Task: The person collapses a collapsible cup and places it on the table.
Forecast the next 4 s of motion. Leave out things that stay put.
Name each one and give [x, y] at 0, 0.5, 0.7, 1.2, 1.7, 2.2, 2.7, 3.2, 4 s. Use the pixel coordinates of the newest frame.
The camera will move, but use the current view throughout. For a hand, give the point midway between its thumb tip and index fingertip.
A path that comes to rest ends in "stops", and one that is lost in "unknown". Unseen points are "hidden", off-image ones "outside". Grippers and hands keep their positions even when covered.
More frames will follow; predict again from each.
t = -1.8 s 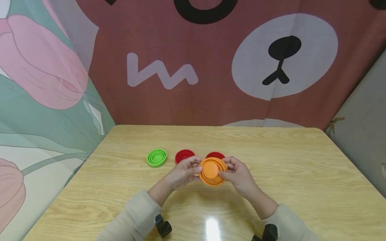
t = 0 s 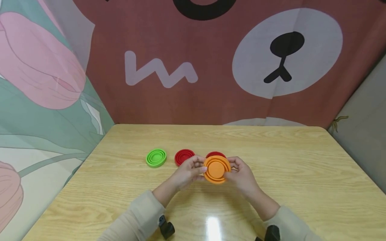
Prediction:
orange collapsible cup: [217, 169] [215, 169] [215, 170] [218, 170] [223, 167] [225, 167] [233, 163] [245, 162] [253, 166]
left hand: [210, 166] [209, 165] [208, 165] [213, 166] [214, 162] [217, 162] [226, 159] [239, 160] [247, 165]
right hand: [225, 169] [225, 170] [225, 171] [230, 169] [234, 170] [235, 169] [244, 164] [256, 160] [263, 164]

